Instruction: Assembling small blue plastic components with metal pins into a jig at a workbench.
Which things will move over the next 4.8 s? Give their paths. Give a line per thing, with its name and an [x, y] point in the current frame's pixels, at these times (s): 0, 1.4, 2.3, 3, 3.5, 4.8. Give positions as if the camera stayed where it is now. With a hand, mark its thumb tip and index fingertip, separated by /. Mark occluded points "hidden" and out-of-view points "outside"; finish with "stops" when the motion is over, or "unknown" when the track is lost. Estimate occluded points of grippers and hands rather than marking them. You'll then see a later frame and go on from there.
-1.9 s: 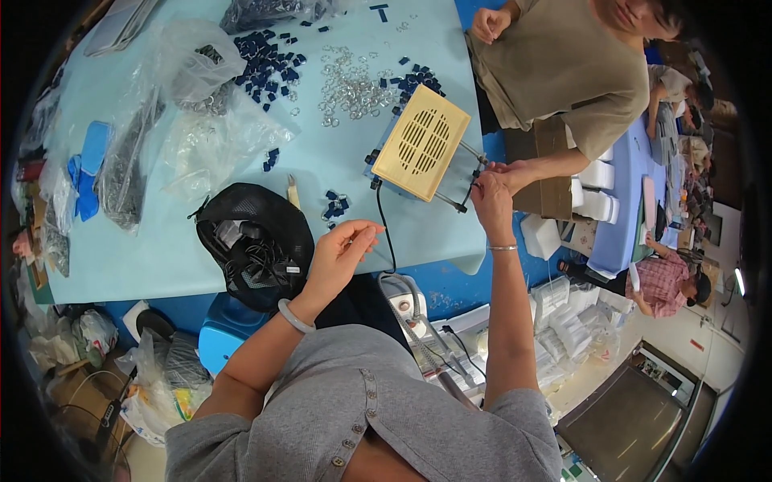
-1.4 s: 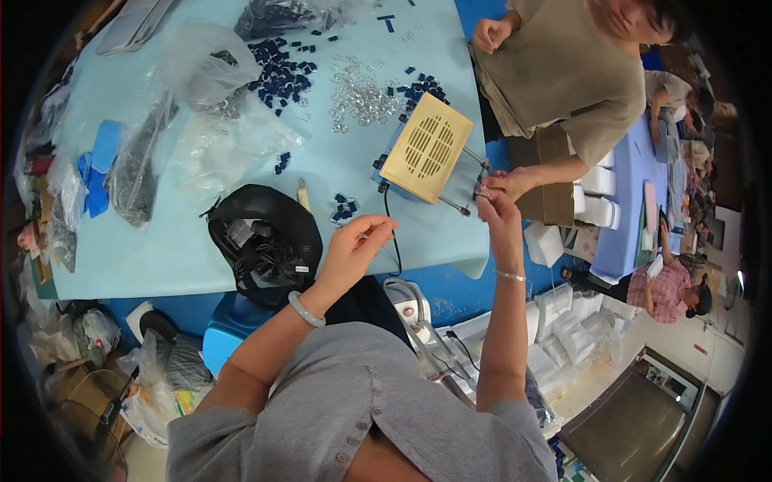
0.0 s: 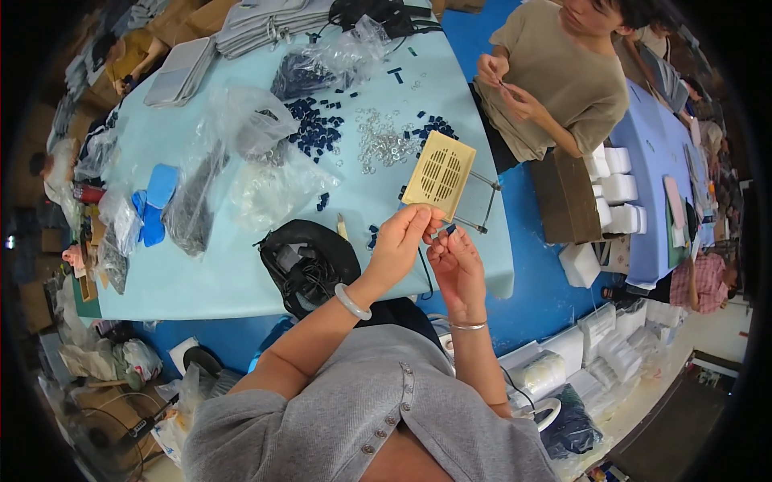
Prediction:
small navy tab with metal ring: [445, 230] [442, 234] [449, 244] [495, 219] [487, 220] [487, 219]
left hand: [429, 215]/[435, 221] [427, 224]/[434, 225] [435, 237]/[436, 236] [418, 253]/[426, 251] stops
right hand: [455, 234]/[449, 229] [451, 239]/[447, 231] [444, 249]/[448, 240] [499, 219]/[502, 218] [492, 222]/[495, 220] [493, 221]/[496, 219]

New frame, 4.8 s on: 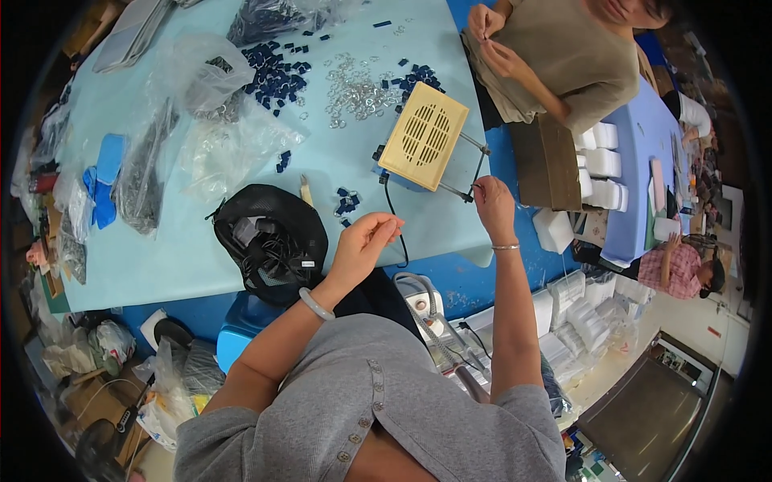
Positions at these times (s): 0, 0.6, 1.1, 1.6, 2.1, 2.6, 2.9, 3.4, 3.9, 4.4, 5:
small navy tab with metal ring: [473, 186] [475, 193] [443, 211] [430, 228] [413, 213] [407, 214] [396, 212] [286, 156] stops
small navy tab with metal ring: [345, 222] [345, 222] hidden hidden hidden hidden hidden [350, 222] [351, 226] [387, 228] [418, 235]
left hand: [392, 226]/[399, 224] [402, 221]/[408, 216] [432, 212]/[433, 201] [419, 214]/[428, 209] [408, 204]/[412, 201] [398, 211]/[399, 207] [384, 209]/[385, 206] [284, 163]/[282, 161] [324, 196]/[328, 187] [374, 230]/[380, 217] [405, 242]/[411, 227]
right hand: [477, 186]/[481, 184] [480, 194]/[477, 194] [442, 211]/[437, 208] [440, 218]/[421, 215] [421, 211]/[424, 207] [419, 207]/[421, 204] [409, 208]/[405, 202] [360, 229]/[362, 224] [353, 225]/[355, 224] [395, 237]/[394, 222] [419, 241]/[418, 225]

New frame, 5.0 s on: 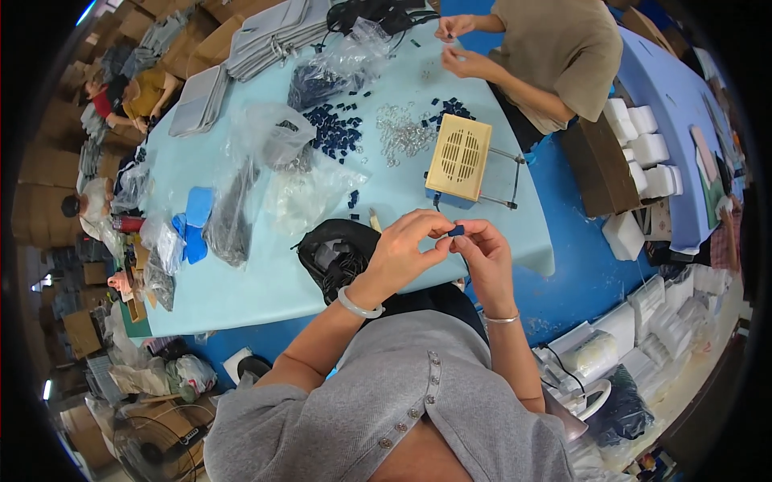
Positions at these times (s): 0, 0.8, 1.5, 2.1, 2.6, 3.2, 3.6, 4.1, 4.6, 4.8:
small navy tab with metal ring: [456, 231] [470, 228] [474, 226] [468, 223] [464, 223] [458, 224] [450, 233] [443, 231] stops
left hand: [447, 239]/[448, 225] [458, 233]/[463, 220] [462, 232]/[469, 217] [459, 232]/[461, 221] [454, 235]/[454, 226] [448, 232]/[447, 227] [442, 235]/[439, 228] [433, 233]/[436, 225] stops
right hand: [459, 238]/[458, 225] [472, 235]/[473, 222] [478, 233]/[478, 222] [472, 234]/[472, 214] [467, 233]/[467, 214] [462, 232]/[467, 216] [454, 233]/[465, 228] [450, 234]/[458, 229] stops

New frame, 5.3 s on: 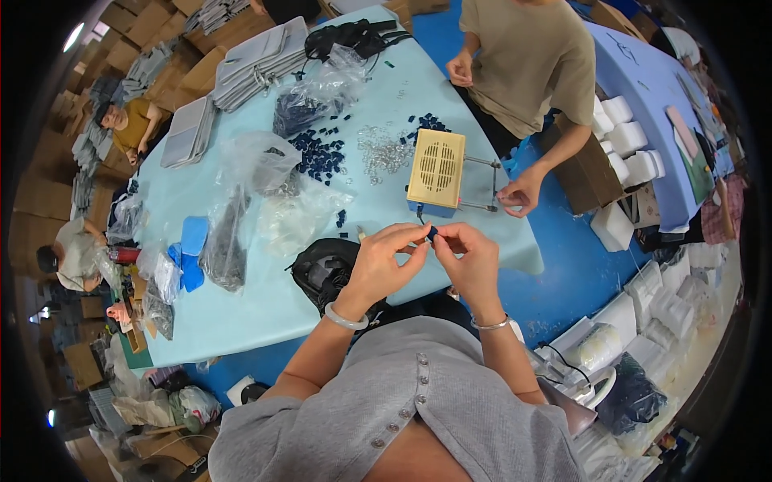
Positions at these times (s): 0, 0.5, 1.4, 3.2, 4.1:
small navy tab with metal ring: [432, 234] [431, 236] [433, 236] [414, 242] [417, 257]
left hand: [422, 242]/[429, 225] [424, 244]/[427, 232] [424, 243]/[429, 230] [406, 249]/[407, 243] [416, 265]/[414, 264]
right hand: [438, 237]/[439, 232] [436, 245]/[440, 240] [434, 243]/[437, 241] [417, 247]/[422, 246] [424, 264]/[424, 258]

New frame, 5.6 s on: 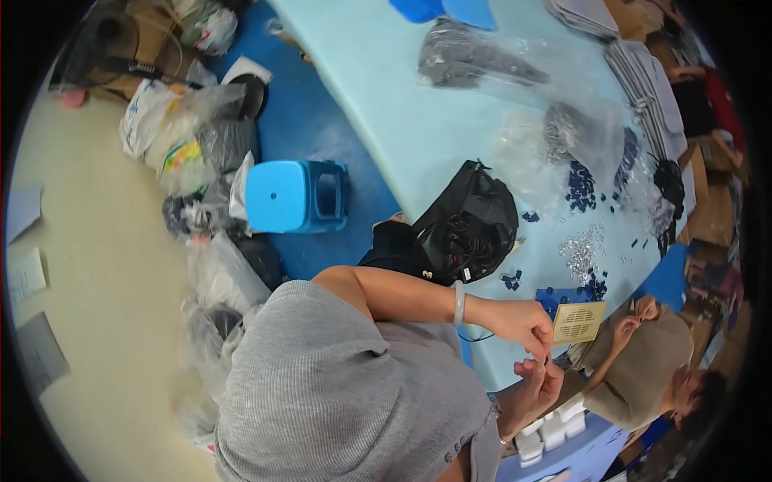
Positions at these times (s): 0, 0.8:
small navy tab with metal ring: [544, 363] [520, 389]
left hand: [541, 356]/[541, 352] [512, 384]/[509, 377]
right hand: [542, 362]/[543, 358] [513, 384]/[523, 383]

